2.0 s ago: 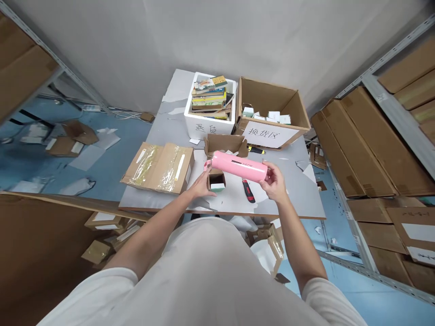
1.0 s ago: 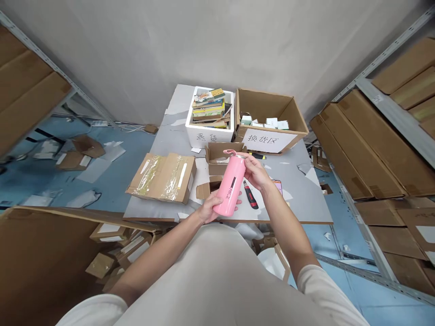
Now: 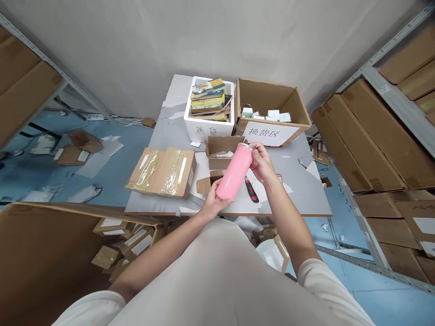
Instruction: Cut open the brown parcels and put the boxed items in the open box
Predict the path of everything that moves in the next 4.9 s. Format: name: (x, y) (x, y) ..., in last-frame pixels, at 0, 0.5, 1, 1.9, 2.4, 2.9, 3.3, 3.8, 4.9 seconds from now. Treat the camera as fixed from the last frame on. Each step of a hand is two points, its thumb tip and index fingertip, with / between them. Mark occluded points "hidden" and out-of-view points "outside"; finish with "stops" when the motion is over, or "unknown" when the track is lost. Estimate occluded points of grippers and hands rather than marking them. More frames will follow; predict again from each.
pink water bottle: (235, 173) (233, 174) (234, 175) (227, 171) (225, 176) (217, 181) (217, 181) hidden hidden
left hand: (230, 197)/(226, 180) (213, 182)/(236, 194) (213, 185)/(232, 192) (216, 188)/(214, 175) (218, 193)/(215, 174) (217, 192)/(215, 176) (218, 191)/(215, 172) (217, 197)/(202, 190) (218, 192)/(213, 169)
right hand: (254, 151)/(252, 149) (253, 148)/(252, 149) (253, 153)/(249, 148) (238, 178)/(238, 157) (236, 189)/(234, 172) (219, 194)/(216, 178) (216, 193)/(213, 179) (220, 181)/(220, 169) (223, 191)/(217, 181)

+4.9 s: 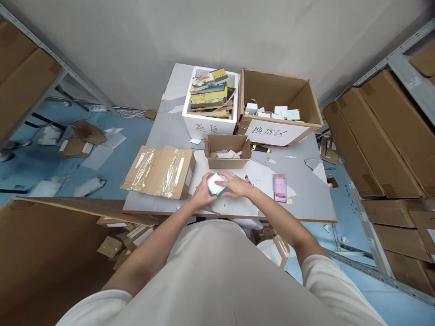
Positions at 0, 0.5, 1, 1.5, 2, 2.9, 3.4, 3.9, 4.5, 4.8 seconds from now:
green and white product box: (217, 185) (234, 170) (291, 83) (273, 90) (292, 109) stops
opened brown cardboard parcel: (227, 151) (227, 151) (227, 151) (227, 151) (227, 151) (225, 176) (231, 186) (310, 286) hidden hidden
left hand: (216, 196)/(211, 171) (214, 188)/(210, 161) (212, 170)/(211, 158) (210, 164)/(210, 158) (211, 164)/(210, 158) (209, 183)/(204, 170) (211, 202)/(209, 188) (270, 256)/(277, 237) (203, 206)/(201, 199) (160, 208)/(160, 207)
right hand: (221, 196)/(215, 184) (238, 179)/(237, 170) (297, 83)/(305, 81) (277, 90)/(284, 86) (302, 122)/(308, 120) (244, 185)/(247, 174) (240, 215)/(249, 202) (278, 320)/outside (243, 218)/(243, 209) (206, 174)/(207, 164)

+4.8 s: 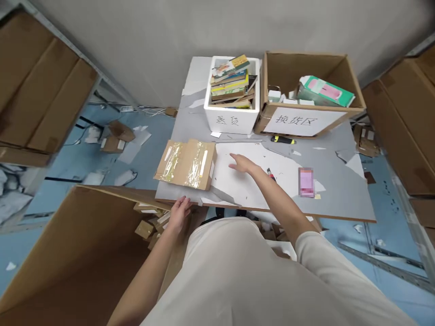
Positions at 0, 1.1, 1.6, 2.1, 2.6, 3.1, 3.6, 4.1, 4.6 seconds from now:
taped brown parcel with white labels: (199, 164) (241, 170) (246, 176) (245, 176) (246, 179) (243, 176) (242, 176) (245, 181) (245, 176)
left hand: (188, 197)/(187, 196) (224, 175)/(221, 164) (229, 177)/(227, 166) unknown
right hand: (229, 167)/(229, 157) (266, 182)/(267, 179) (266, 195)/(268, 189) (263, 197)/(268, 187) (268, 186)/(268, 182) (266, 183)/(264, 178) (261, 197)/(261, 186) (268, 186)/(265, 184) (271, 177)/(265, 176)

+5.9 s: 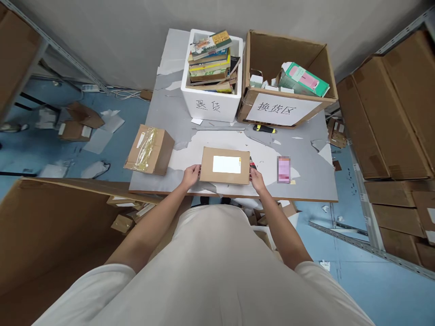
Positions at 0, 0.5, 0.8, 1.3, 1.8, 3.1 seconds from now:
taped brown parcel with white labels: (225, 166) (226, 164) (227, 165) (227, 157) stops
red and black utility knife: (253, 166) (253, 166) (254, 166) (255, 167) hidden (226, 152)
left hand: (200, 166)/(203, 168) (204, 177)/(203, 174) (208, 169)/(205, 165) (209, 161)/(203, 154) (216, 171)/(219, 165) (216, 171)/(218, 164)
right hand: (251, 170)/(246, 168) (244, 180)/(243, 176) (250, 163)/(246, 169) (250, 173)/(255, 167) unknown

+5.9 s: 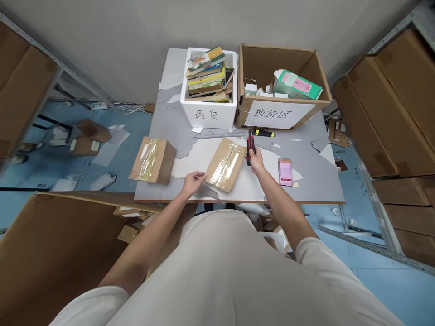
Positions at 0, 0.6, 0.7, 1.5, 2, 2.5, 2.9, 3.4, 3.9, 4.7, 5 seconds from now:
red and black utility knife: (250, 147) (250, 172) (248, 186) (252, 148) (257, 166) (259, 167) (261, 175) (271, 177) (250, 165) (252, 169) (251, 178)
left hand: (205, 172)/(204, 172) (210, 162)/(207, 155) (212, 149)/(212, 141) (202, 170)/(197, 168) (221, 175)/(215, 150) (222, 177)/(215, 151) (222, 177)/(215, 151) (221, 177)/(215, 151) (206, 175)/(203, 169) (200, 173)/(203, 174) (206, 193)/(205, 184)
right hand: (242, 153)/(242, 151) (251, 175)/(249, 171) (249, 187)/(249, 183) (253, 150)/(254, 147) (259, 171)/(259, 162) (261, 172)/(259, 163) (264, 179)/(260, 170) (272, 182)/(270, 173) (251, 166)/(250, 165) (252, 172)/(252, 170) (252, 181)/(253, 180)

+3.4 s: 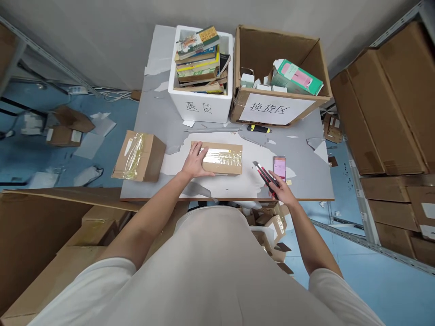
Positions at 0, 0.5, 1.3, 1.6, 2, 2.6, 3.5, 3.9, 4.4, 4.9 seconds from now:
taped brown parcel with white labels: (217, 158) (217, 158) (218, 171) (218, 171) (219, 169) (219, 164) stops
red and black utility knife: (266, 177) (245, 163) (247, 168) (246, 177) (253, 165) (243, 153) (215, 161) (242, 162) (270, 167) (259, 171)
left hand: (215, 176)/(209, 148) (199, 173)/(196, 166) (192, 172)/(196, 171) (198, 192)/(198, 182) (199, 178)/(195, 172) (208, 180)/(206, 170) (209, 179)/(213, 175) (209, 179)/(213, 175) (214, 182)/(214, 172) (215, 183)/(213, 151)
right hand: (268, 183)/(266, 173) (246, 165)/(245, 164) (247, 171)/(247, 169) (247, 180)/(247, 179) (253, 171)/(253, 167) (244, 162)/(243, 152) (223, 164)/(209, 160) (255, 161)/(241, 160) (276, 175)/(273, 163) (261, 179)/(261, 168)

